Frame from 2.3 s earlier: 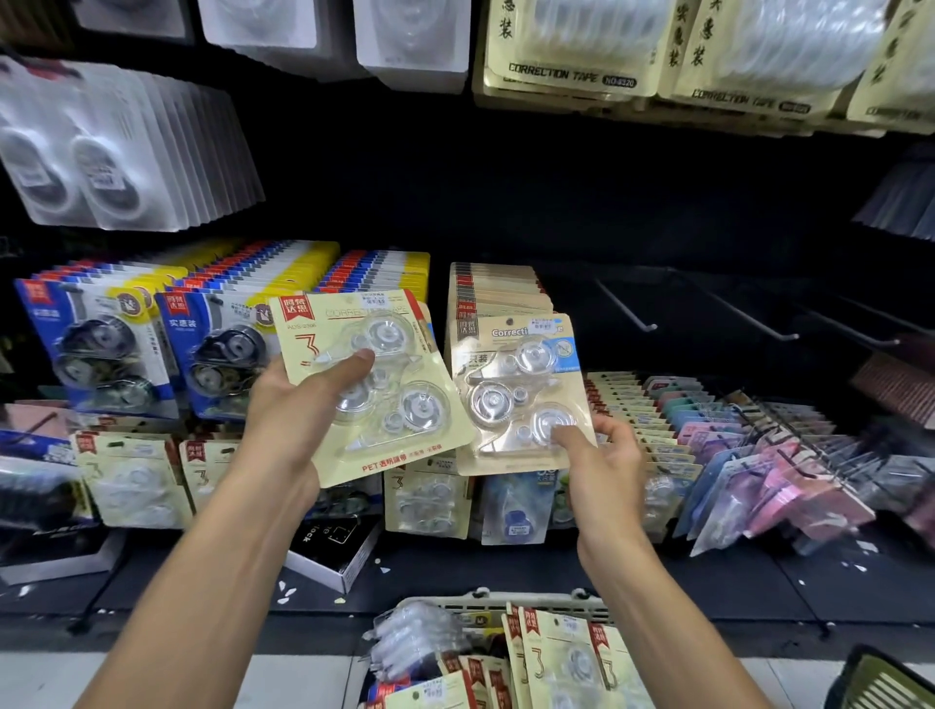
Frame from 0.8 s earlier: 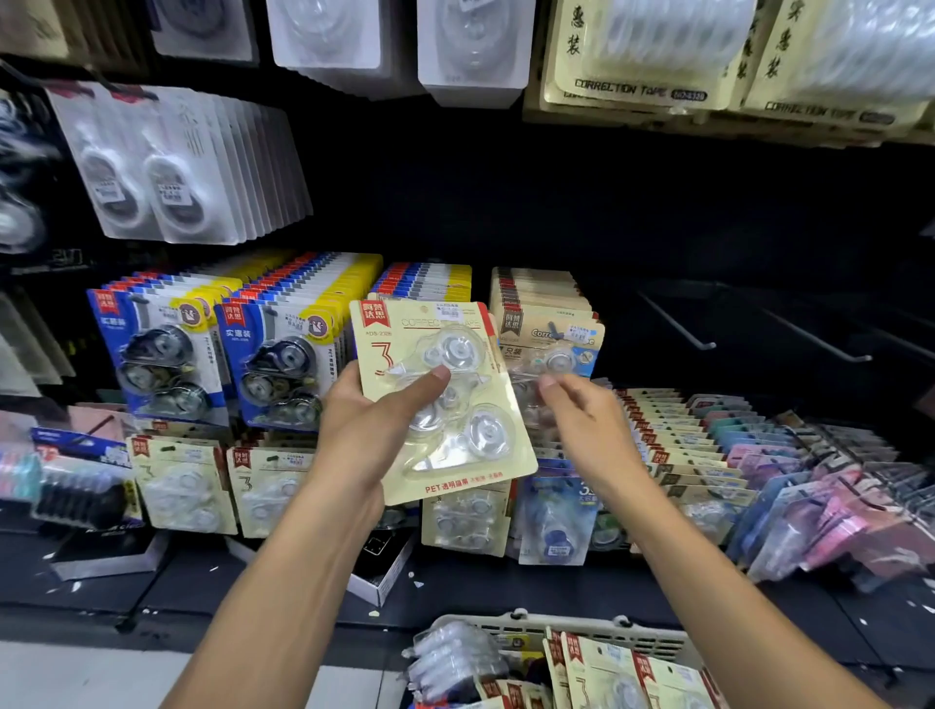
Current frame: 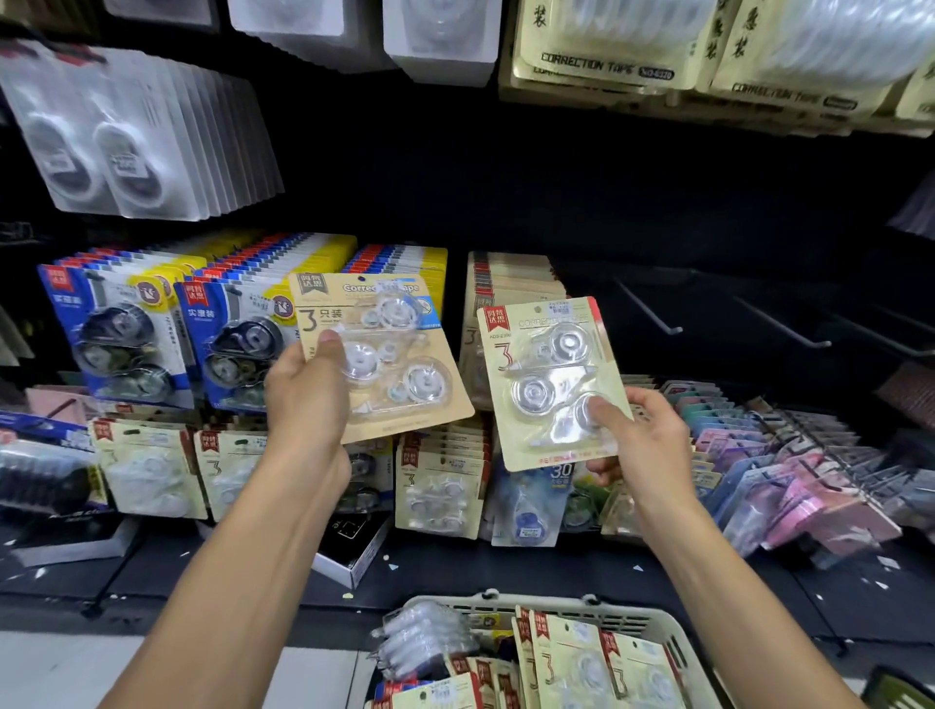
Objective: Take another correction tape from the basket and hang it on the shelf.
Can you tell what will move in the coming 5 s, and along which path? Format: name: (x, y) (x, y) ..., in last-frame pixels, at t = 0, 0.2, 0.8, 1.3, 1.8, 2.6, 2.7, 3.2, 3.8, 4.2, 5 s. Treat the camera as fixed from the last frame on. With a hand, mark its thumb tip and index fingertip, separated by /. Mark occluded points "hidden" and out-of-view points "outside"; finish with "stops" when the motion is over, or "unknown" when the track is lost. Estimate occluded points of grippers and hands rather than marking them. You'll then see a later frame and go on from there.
yellow correction tape pack: (554, 382) (537, 394) (548, 387) (530, 373) (549, 352) hidden hidden hidden hidden hidden hidden
tan and blue correction tape pack: (381, 355) (386, 358) (388, 357) (399, 365) (475, 403) (543, 390) (536, 391) (520, 388) (505, 357) stops
yellow correction tape pack: hidden hidden hidden hidden hidden hidden hidden hidden outside outside (575, 685)
left hand: (335, 331)/(338, 328) (340, 326)/(322, 331) (333, 330)/(306, 333) (354, 344)/(343, 337) (435, 389)/(445, 387) (499, 445)/(427, 340) (504, 445)/(431, 335) (509, 450)/(441, 348) outside/(526, 658) (585, 690)/(532, 671) (586, 686)/(549, 628)
right hand: (593, 402)/(604, 395) (580, 405)/(591, 397) (592, 405)/(613, 393) (533, 439)/(559, 386) (515, 435)/(514, 419) (584, 409)/(598, 389) (577, 410)/(597, 387) (550, 433)/(554, 409) (632, 670)/(629, 647) outside outside

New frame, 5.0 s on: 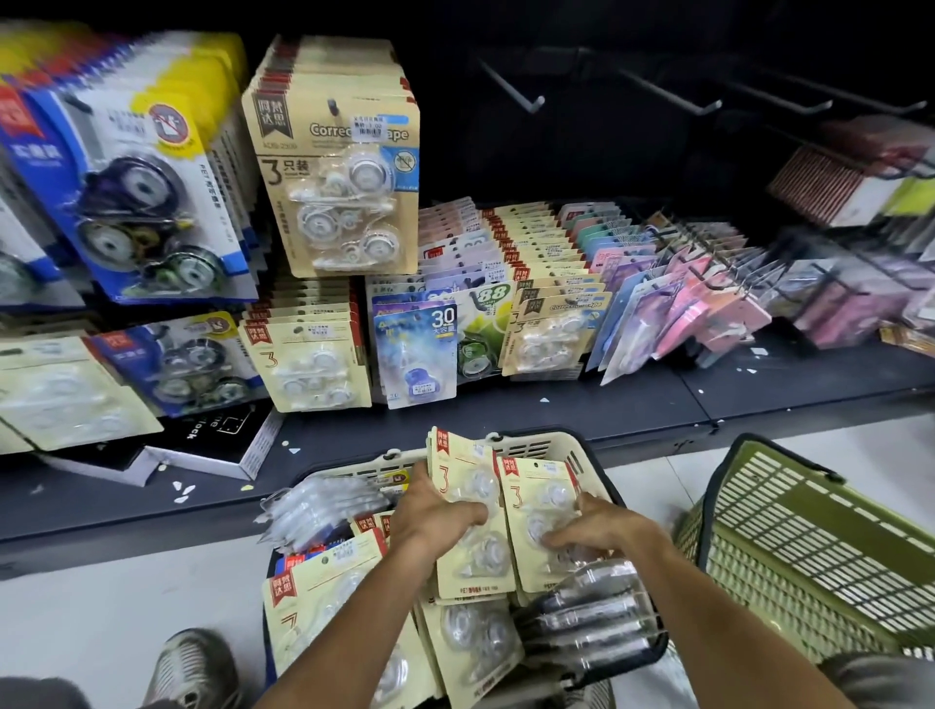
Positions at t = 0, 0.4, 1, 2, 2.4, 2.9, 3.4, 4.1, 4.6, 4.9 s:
yellow correction tape pack: hidden hidden (554, 542) (521, 537) (524, 420) (352, 184) (296, 196) (303, 193) (303, 194) (229, 61)
yellow correction tape pack: (544, 522) (532, 512) (484, 465) (420, 478) (403, 432) (227, 348) (148, 376) (55, 352) (104, 349) (260, 280)
yellow correction tape pack: (470, 515) (452, 509) (415, 482) hidden hidden hidden hidden hidden hidden hidden
left hand: (480, 513)/(444, 472) (460, 505)/(429, 470) (458, 447)/(432, 433) (416, 466)/(382, 437) (402, 415)/(366, 381) (231, 324)/(190, 257) (152, 361)/(126, 287) outside/(88, 275) (62, 363)/(125, 275) (244, 263)/(225, 223)
right hand: (542, 544)/(559, 518) (539, 521)/(561, 497) (510, 457)/(519, 459) (527, 539)/(553, 515) (553, 396)/(545, 397) (454, 198)/(432, 192) (405, 208)/(387, 212) (414, 199)/(403, 221) (379, 230)/(396, 257) (322, 205)/(329, 229)

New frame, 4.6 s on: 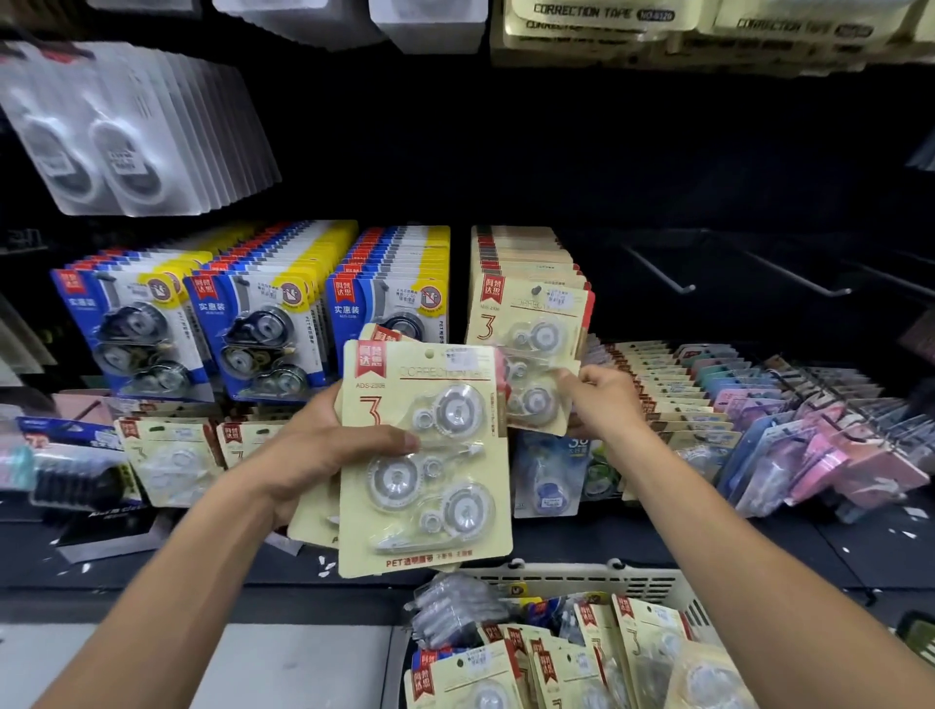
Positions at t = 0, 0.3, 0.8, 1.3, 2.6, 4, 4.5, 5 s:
yellow correction tape pack: (529, 355) (563, 306) stops
yellow correction tape pack: (425, 456) (495, 412) (671, 346) (719, 365) (695, 331) hidden hidden hidden
yellow correction tape pack: hidden hidden (562, 397) (566, 386) (625, 382) (647, 310) stops
yellow correction tape pack: hidden hidden hidden hidden (560, 432) (609, 410) (710, 368) (715, 364)
left hand: (421, 465)/(413, 402) (494, 402)/(468, 369) (562, 376)/(530, 357) (558, 364)/(529, 348) (592, 371)/(561, 355) (563, 352)/(564, 353) (522, 362)/(538, 356) (527, 362)/(545, 357)
right hand: (554, 372)/(561, 392) (547, 366)/(537, 378) (702, 379)/(708, 366) (772, 372)/(775, 360) (663, 399)/(663, 387) (657, 412)/(661, 403) (762, 373)/(790, 377) (762, 369)/(756, 371)

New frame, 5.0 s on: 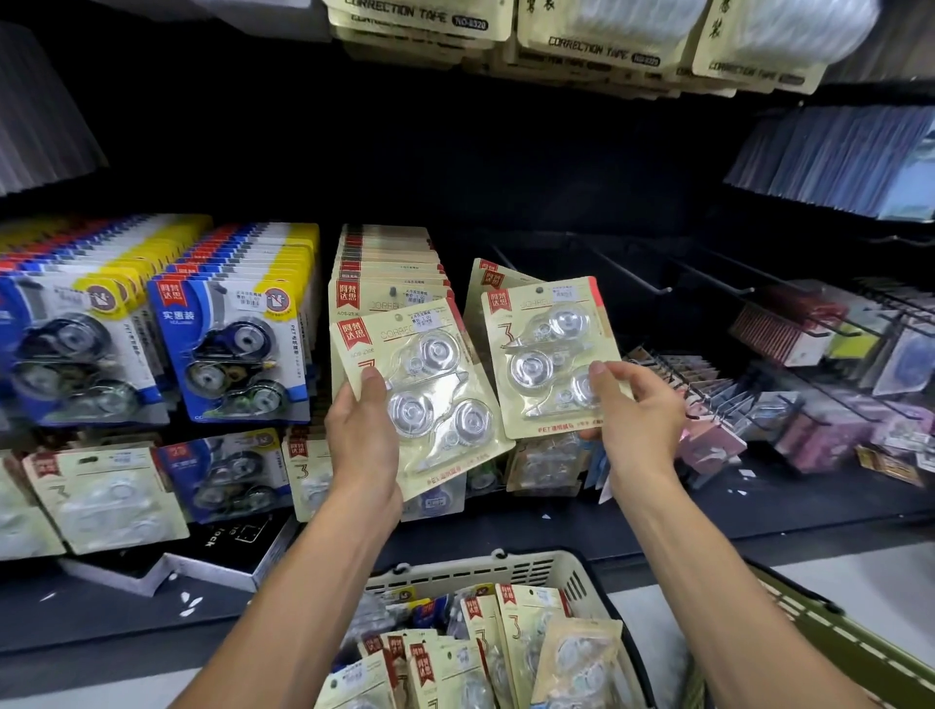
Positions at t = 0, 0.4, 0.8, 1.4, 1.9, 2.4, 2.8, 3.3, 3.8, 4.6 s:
yellow correction tape pack: (555, 358) (538, 349) (532, 320) hidden hidden hidden hidden hidden hidden hidden
yellow correction tape pack: (424, 396) (414, 392) (457, 368) (551, 358) (562, 355) (557, 358) (552, 356) (521, 343) stops
left hand: (374, 365)/(390, 359) (362, 363)/(379, 352) (409, 351)/(423, 348) (504, 426)/(435, 348) (503, 425)/(436, 348) (507, 426)/(438, 348) (506, 427)/(438, 350) (399, 515)/(356, 453) outside (366, 698)/(344, 682)
right hand: (594, 361)/(591, 363) (556, 395)/(571, 359) (504, 411)/(503, 398) (588, 397)/(589, 392) (594, 393)/(594, 389) (594, 393)/(593, 387) (584, 389)/(590, 391) (445, 569)/(452, 560) (418, 693)/(463, 682) (427, 677)/(473, 669)

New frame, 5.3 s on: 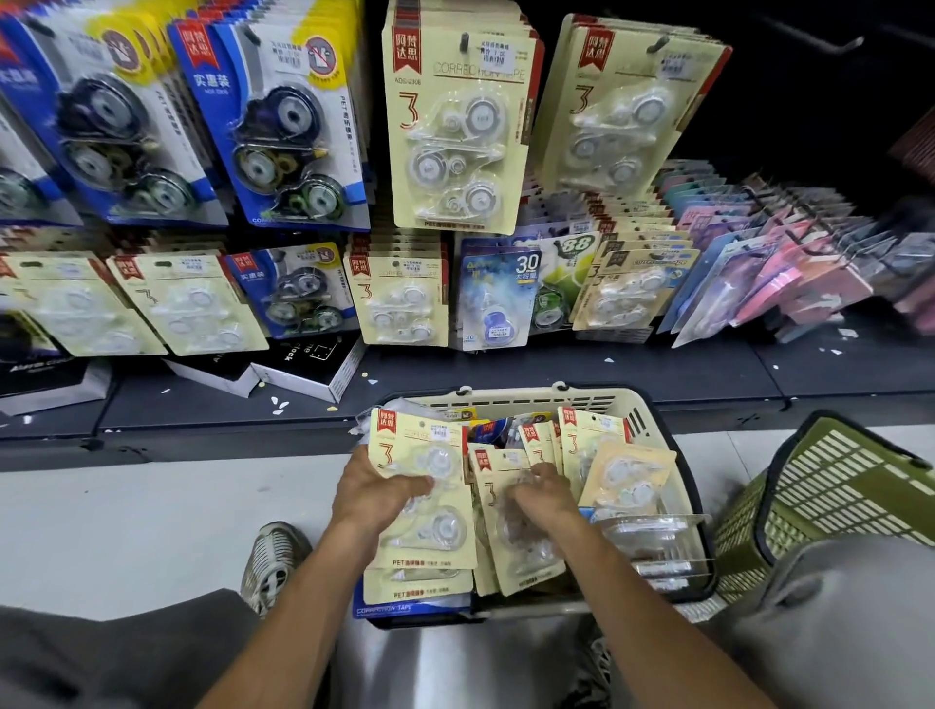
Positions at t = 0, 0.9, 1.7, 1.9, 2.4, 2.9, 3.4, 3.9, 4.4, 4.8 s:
yellow correction tape pack: (416, 548) (420, 569) (370, 565) (366, 571) (380, 588) (375, 579) (405, 527) (423, 321) (456, 296) (471, 293)
yellow correction tape pack: (422, 490) (388, 488) hidden hidden hidden hidden hidden hidden hidden hidden
yellow correction tape pack: (517, 519) (450, 495) (400, 488) (398, 489) (368, 511) (359, 507) hidden hidden hidden hidden
yellow correction tape pack: hidden hidden (486, 535) (488, 532) (420, 507) (407, 495) (418, 426) (424, 85) (459, 51) (492, 51)
yellow correction tape pack: hidden hidden hidden hidden (493, 557) (485, 537) (539, 403) (652, 121) (657, 130) (627, 111)
left hand: (436, 487)/(403, 455) (444, 485)/(418, 465) (413, 486)/(378, 444) (413, 489)/(377, 450) (430, 483)/(403, 466) (419, 475)/(381, 456) (447, 409)/(414, 382) (442, 185)/(417, 158) (459, 162)/(439, 141) (467, 162)/(448, 143)
right hand: (488, 489)/(516, 476) (492, 451)/(483, 454) (472, 501)/(500, 502) (491, 494)/(519, 480) (445, 482)/(463, 459) (484, 510)/(525, 507) (547, 417)/(539, 393) (698, 141)/(695, 126) (710, 144)/(721, 129) (675, 122)/(676, 124)

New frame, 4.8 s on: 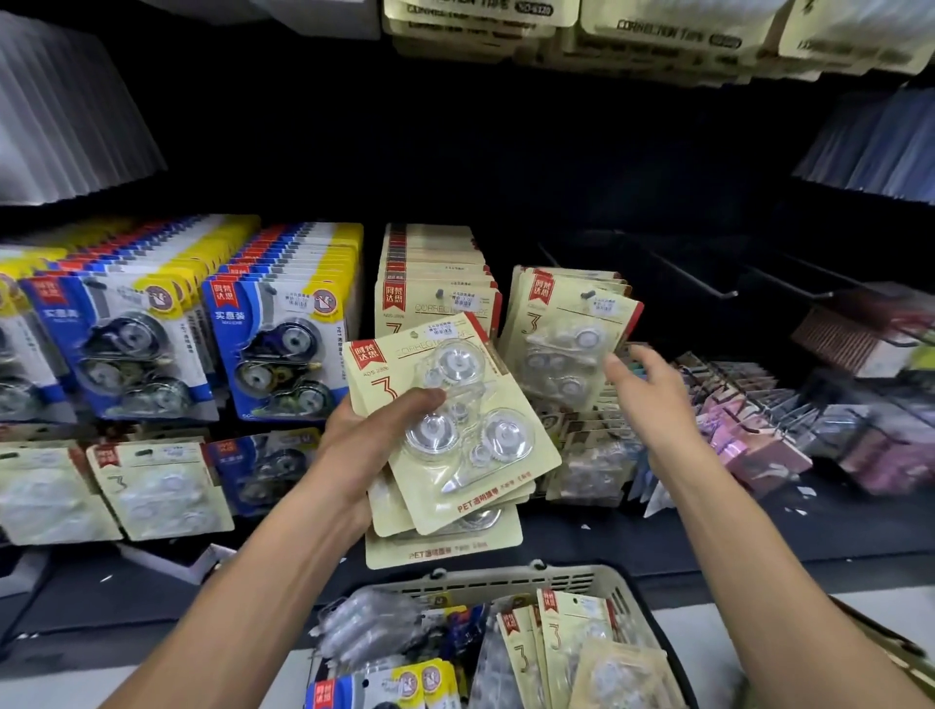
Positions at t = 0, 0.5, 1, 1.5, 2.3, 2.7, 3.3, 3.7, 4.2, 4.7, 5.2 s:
yellow correction tape pack: (443, 534) (483, 520) (465, 520) (471, 517) (485, 524) (480, 514) (487, 518) (493, 516) (471, 517) (467, 502) (495, 457)
yellow correction tape pack: hidden hidden hidden hidden hidden (450, 417) (459, 421) (467, 419) (446, 419) (437, 407) (546, 348)
yellow correction tape pack: hidden hidden (440, 415) (445, 414) (492, 391) (584, 379) (629, 367) (615, 366) (573, 331) (563, 332) (563, 332)
yellow correction tape pack: (454, 421) (501, 387) (630, 358) (612, 367) (612, 329) (612, 329) hidden hidden hidden hidden hidden
yellow correction tape pack: (570, 345) (585, 328) (585, 328) hidden hidden hidden hidden hidden hidden hidden hidden
left hand: (441, 394)/(425, 376) (462, 380)/(450, 371) (447, 387)/(423, 373) (452, 386)/(428, 371) (462, 379)/(444, 373) (448, 386)/(430, 370) (456, 390)/(438, 374) (465, 390)/(444, 372) (442, 390)/(422, 372) (441, 379)/(425, 371) (484, 407)/(470, 385)
right hand: (609, 352)/(611, 347) (547, 390)/(549, 384) (648, 381)/(654, 388) (641, 384)/(660, 390) (543, 413)/(547, 408) (650, 387)/(653, 384) (682, 397)/(686, 398) (667, 395)/(669, 404) (602, 370)/(608, 382) (537, 369)/(530, 385) (577, 390)/(581, 387)

